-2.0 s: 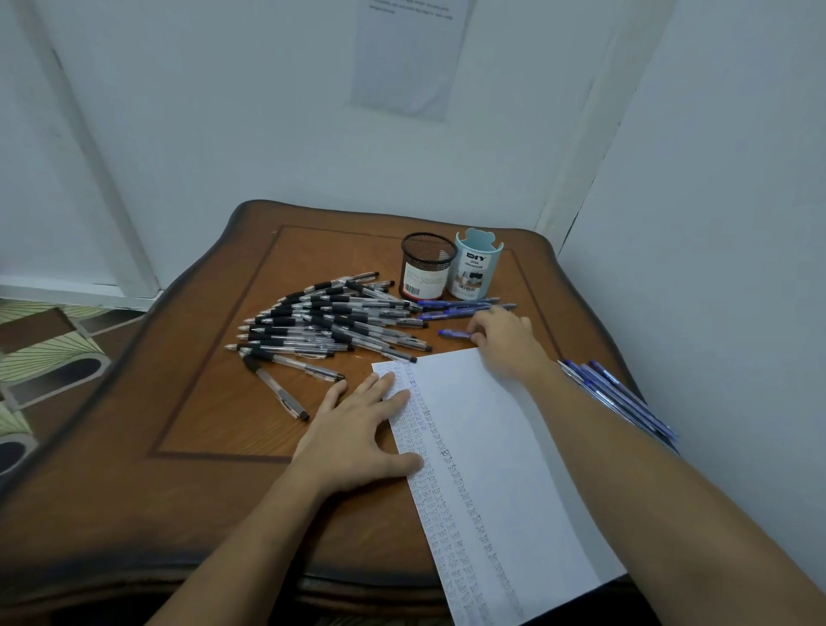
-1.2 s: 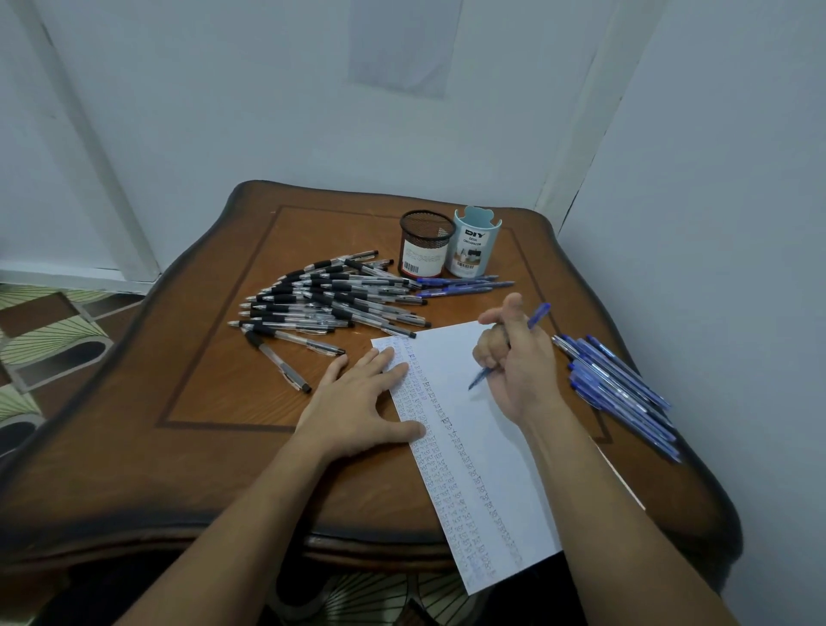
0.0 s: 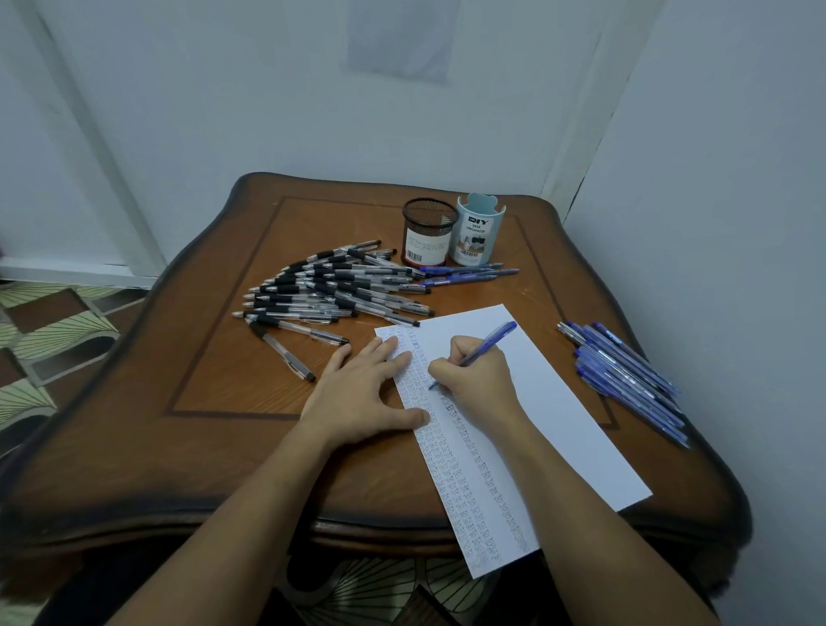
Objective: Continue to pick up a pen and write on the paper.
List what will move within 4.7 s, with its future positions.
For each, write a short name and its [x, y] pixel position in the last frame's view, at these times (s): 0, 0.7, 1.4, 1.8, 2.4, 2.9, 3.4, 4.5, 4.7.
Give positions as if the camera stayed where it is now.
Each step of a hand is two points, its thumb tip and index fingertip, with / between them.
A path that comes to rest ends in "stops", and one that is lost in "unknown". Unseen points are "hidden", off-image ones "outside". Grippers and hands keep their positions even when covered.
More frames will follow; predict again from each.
blue ballpoint pen: [474, 355] [477, 355] [478, 355] [504, 345] [488, 345] [489, 342] [610, 346] hidden hidden
blue ballpoint pen: hidden hidden hidden hidden hidden hidden hidden [477, 271] [496, 252]
right hand: [433, 365]/[457, 375] [435, 364]/[457, 372] [438, 362]/[462, 373] [465, 339]/[466, 354] [487, 312]/[455, 323] [486, 311]/[460, 323] [602, 344]/[596, 322] [478, 265]/[475, 275] [488, 240]/[488, 271]

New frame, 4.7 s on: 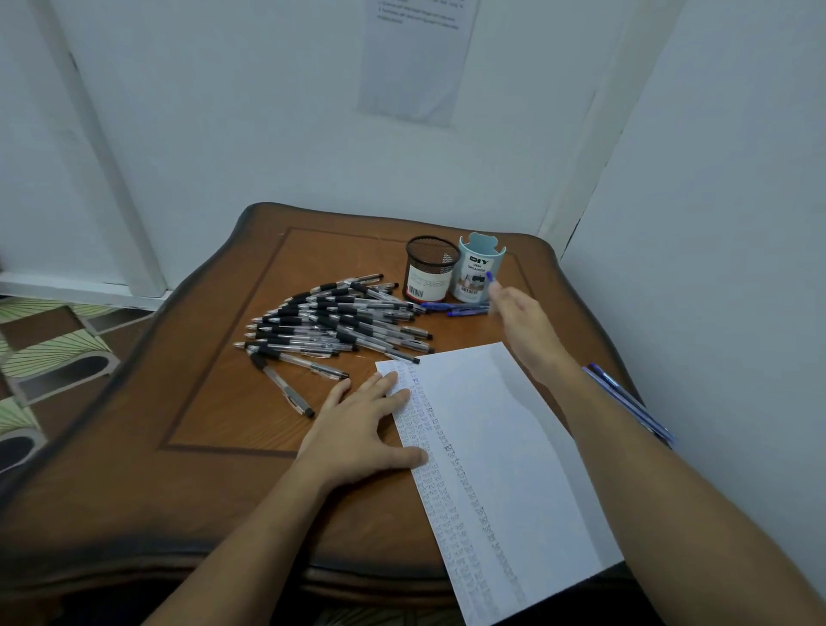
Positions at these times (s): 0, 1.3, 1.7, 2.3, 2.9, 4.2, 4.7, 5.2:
blue ballpoint pen: [497, 294] [479, 402] [476, 402] [479, 402] [480, 401] [500, 375] [622, 390] hidden
right hand: [490, 283]/[489, 312] [436, 407]/[457, 420] [435, 408]/[457, 421] [437, 405]/[459, 420] [439, 404]/[462, 419] [491, 352]/[477, 363] [604, 384]/[601, 374] [491, 331]/[467, 302]

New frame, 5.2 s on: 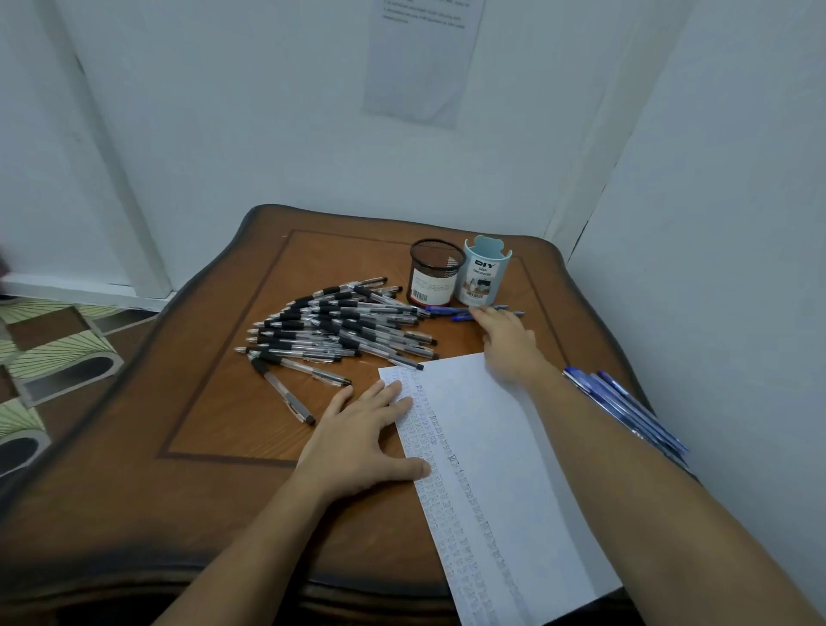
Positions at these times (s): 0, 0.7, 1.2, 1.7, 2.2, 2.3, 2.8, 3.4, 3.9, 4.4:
blue ballpoint pen: [462, 312] [496, 325] [506, 378] [498, 413] [482, 411] [480, 411] [482, 409] [482, 409] [483, 410] [499, 396]
right hand: [496, 337]/[471, 306] [463, 307]/[491, 345] [548, 334]/[492, 362] [432, 397]/[451, 416] [438, 420]/[461, 436] [437, 420]/[461, 435] [437, 421]/[461, 438] [440, 419]/[466, 434] [442, 418]/[468, 436] [492, 366]/[471, 391]

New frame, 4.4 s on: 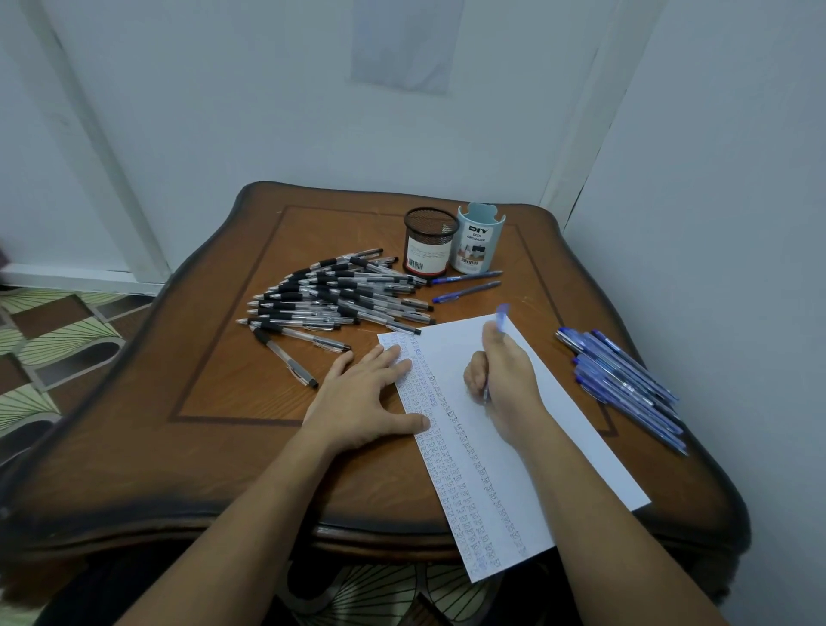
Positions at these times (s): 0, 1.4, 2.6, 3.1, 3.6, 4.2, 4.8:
blue ballpoint pen: [494, 352] [594, 342] hidden hidden hidden hidden hidden
blue ballpoint pen: [466, 292] [466, 292] [521, 320] [488, 368] [484, 377] stops
right hand: [486, 324]/[467, 349] [578, 319]/[578, 311] [513, 267]/[488, 306] [443, 345]/[456, 376] [442, 380]/[463, 395] stops

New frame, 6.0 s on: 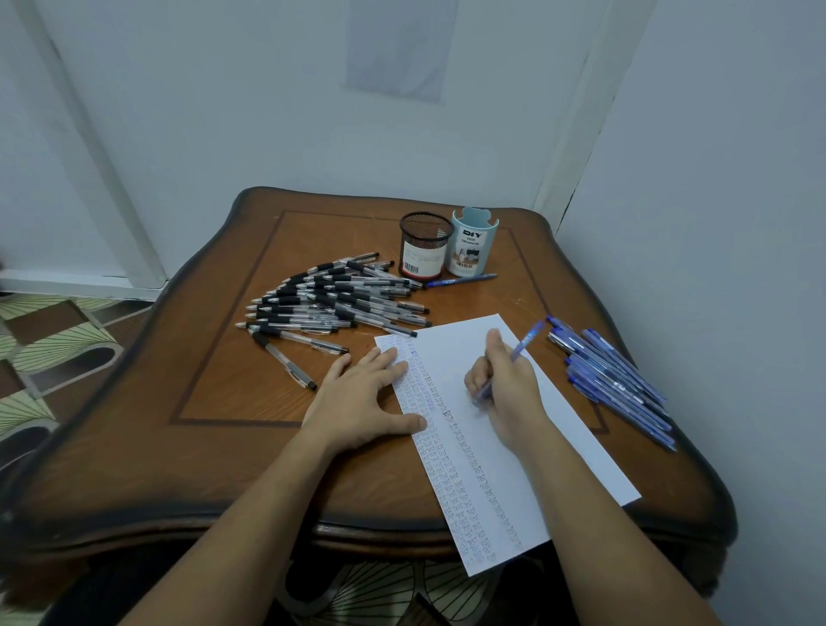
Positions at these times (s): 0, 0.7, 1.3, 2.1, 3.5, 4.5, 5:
blue ballpoint pen: [511, 359] [534, 338] [521, 328] hidden [531, 340] stops
blue ballpoint pen: [460, 280] [460, 280] [460, 280] [464, 272] [486, 376] [480, 379] [479, 380]
right hand: [490, 331]/[470, 361] [517, 331]/[506, 315] [515, 328]/[519, 321] [454, 275]/[456, 273] [429, 376]/[448, 396] [434, 385]/[453, 403] [434, 385]/[453, 402]

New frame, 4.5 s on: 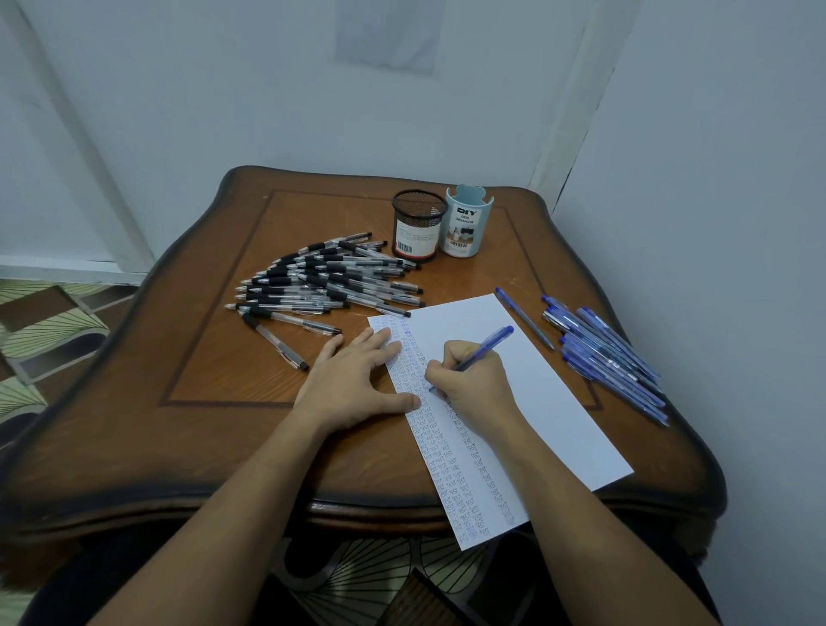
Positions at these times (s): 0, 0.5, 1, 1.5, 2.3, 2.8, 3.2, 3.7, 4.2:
blue ballpoint pen: [524, 319] [524, 319] [524, 319] [524, 319] [524, 319] [524, 319] [524, 314] [572, 303] [589, 324]
blue ballpoint pen: [474, 356] [473, 357] [477, 355] [501, 335] [601, 339] [611, 336] hidden hidden hidden
right hand: [428, 364]/[447, 381] [428, 364]/[447, 380] [432, 364]/[450, 380] [479, 314]/[463, 343] [591, 332]/[580, 325] [580, 342]/[578, 328] [532, 311]/[529, 312] [591, 310]/[578, 308] [624, 351]/[615, 343]

